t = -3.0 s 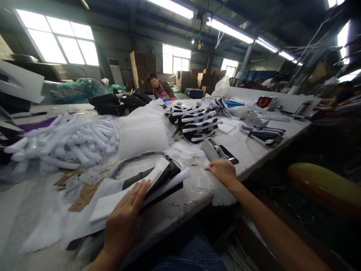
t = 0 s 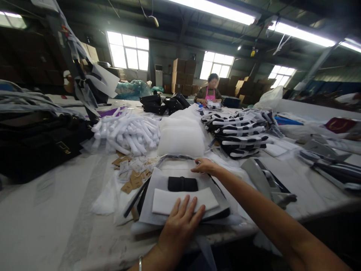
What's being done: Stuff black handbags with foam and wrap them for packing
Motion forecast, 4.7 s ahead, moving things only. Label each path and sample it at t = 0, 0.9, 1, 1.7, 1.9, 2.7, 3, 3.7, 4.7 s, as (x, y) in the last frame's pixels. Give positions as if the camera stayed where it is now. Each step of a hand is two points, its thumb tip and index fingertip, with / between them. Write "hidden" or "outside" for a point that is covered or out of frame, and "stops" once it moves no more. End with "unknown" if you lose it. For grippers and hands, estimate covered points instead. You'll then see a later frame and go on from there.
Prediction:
thin translucent wrapping strip: (197, 166) (202, 194) (204, 196) (206, 224) (206, 224) (215, 253) (207, 205) (202, 204) (204, 199)
left hand: (196, 218)/(205, 206) (195, 218)/(204, 206) (194, 218)/(201, 206) (192, 220)/(206, 209) (193, 221)/(207, 210) (194, 223)/(207, 214) (197, 225)/(203, 217) (195, 224)/(202, 217) (192, 221)/(205, 213)
right hand: (191, 170)/(194, 168) (209, 192)/(203, 193) (211, 202)/(203, 202) (224, 258)/(214, 244) (214, 261)/(199, 251) (231, 266)/(215, 258) (221, 209)/(204, 204) (204, 200)/(203, 203) (241, 177)/(240, 175)

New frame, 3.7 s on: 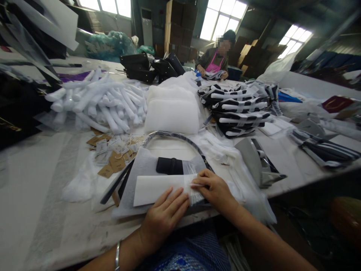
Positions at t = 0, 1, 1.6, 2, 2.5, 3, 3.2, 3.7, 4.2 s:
piece of clear tape: hidden hidden (282, 163) (290, 189) (290, 196) (235, 203) (200, 193) (190, 180) (190, 176)
left hand: (182, 210)/(191, 202) (180, 205)/(194, 196) (177, 206)/(194, 196) (177, 206)/(194, 196) (178, 207)/(193, 196) (181, 205)/(195, 198) (186, 206)/(195, 197) (189, 209)/(193, 199) (190, 207)/(193, 198)
right hand: (193, 184)/(192, 186) (237, 160)/(236, 158) (296, 156)/(283, 164) (305, 187)/(293, 188) (292, 197)/(289, 193) (244, 212)/(238, 205) (205, 196)/(210, 193) (190, 180)/(193, 176) (187, 174)/(192, 164)

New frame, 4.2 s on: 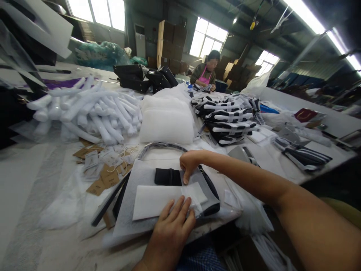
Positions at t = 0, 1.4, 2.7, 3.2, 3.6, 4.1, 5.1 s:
black handbag with white foam padding: (166, 193) (169, 193) (177, 176) (180, 174) (177, 170) (174, 167) (167, 160)
thin translucent wrapping strip: (195, 196) (193, 193) (195, 167) (197, 167) (194, 161) (192, 155) (183, 144)
thin translucent wrapping strip: hidden hidden hidden (244, 191) (222, 186) (183, 220) (178, 190)
left hand: (192, 223)/(193, 212) (136, 226)/(158, 211) (148, 206)/(157, 191) (150, 204)/(160, 189) (150, 199)/(153, 180) (148, 198)/(150, 178) (142, 191)/(138, 170)
right hand: (185, 186)/(190, 174) (192, 217)/(186, 199) (220, 209)/(214, 199) (249, 191)/(249, 195) (219, 201)/(216, 205) (186, 211)/(182, 208) (174, 168)/(177, 168)

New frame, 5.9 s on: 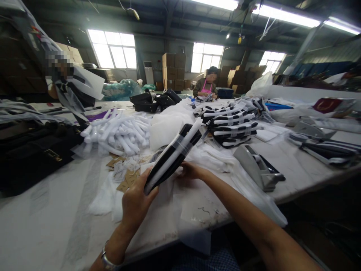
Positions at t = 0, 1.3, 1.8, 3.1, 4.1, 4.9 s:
black handbag with white foam padding: (170, 160) (184, 185) (187, 185) (191, 185) (191, 181) (187, 182)
thin translucent wrapping strip: (182, 145) hidden (210, 184) (210, 181) (209, 180) (207, 177)
thin translucent wrapping strip: (187, 199) (177, 164) (175, 155) (180, 199) (181, 221) (179, 189)
left hand: (155, 184)/(151, 167) (169, 211)/(180, 202) (170, 214)/(182, 203) (175, 215)/(178, 198) (172, 210)/(181, 201) (173, 210)/(180, 206)
right hand: (178, 178)/(172, 165) (176, 158)/(178, 156) (171, 143)/(173, 143) (189, 253)/(180, 240) (188, 257)/(179, 253) (182, 191)/(177, 194)

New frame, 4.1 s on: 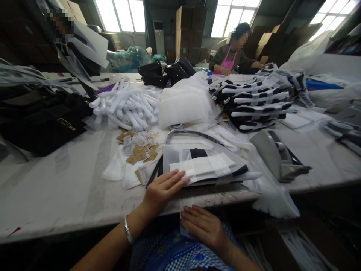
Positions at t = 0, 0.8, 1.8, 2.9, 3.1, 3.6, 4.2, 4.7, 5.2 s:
thin translucent wrapping strip: (186, 197) (186, 168) (185, 167) (184, 165) (186, 165) (188, 163) (188, 165) (187, 165) (184, 166)
piece of clear tape: hidden hidden hidden hidden hidden (301, 153) (305, 187) (327, 188) (228, 186)
left hand: (178, 186)/(188, 180) (179, 187)/(186, 184) (185, 185)/(185, 184) (187, 189)/(192, 179) (189, 190)/(192, 179) (190, 192)/(192, 180) (191, 194)/(192, 180) (190, 193)/(192, 180) (187, 187)/(192, 181)
right hand: (190, 227)/(182, 223) (189, 171)/(184, 173) (187, 170)/(188, 169) (247, 148)/(246, 144) (295, 149)/(295, 156) (320, 147)/(306, 154) (311, 186)/(307, 186) (344, 196)/(329, 186) (241, 188)/(233, 186)

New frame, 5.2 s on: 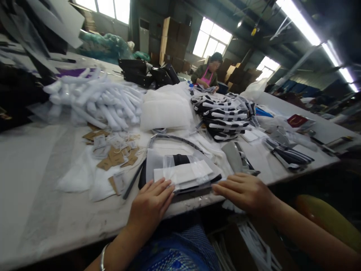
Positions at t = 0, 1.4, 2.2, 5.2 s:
black handbag with white foam padding: (179, 170) (174, 169) (178, 171) (182, 178)
piece of clear tape: (210, 190) (166, 165) (167, 171) hidden
left hand: (171, 193)/(175, 186) (170, 193)/(175, 187) (169, 194)/(176, 187) (205, 125)/(195, 127)
right hand: (220, 191)/(214, 189) (165, 157)/(170, 152) (165, 168)/(162, 155) (187, 142)/(186, 131)

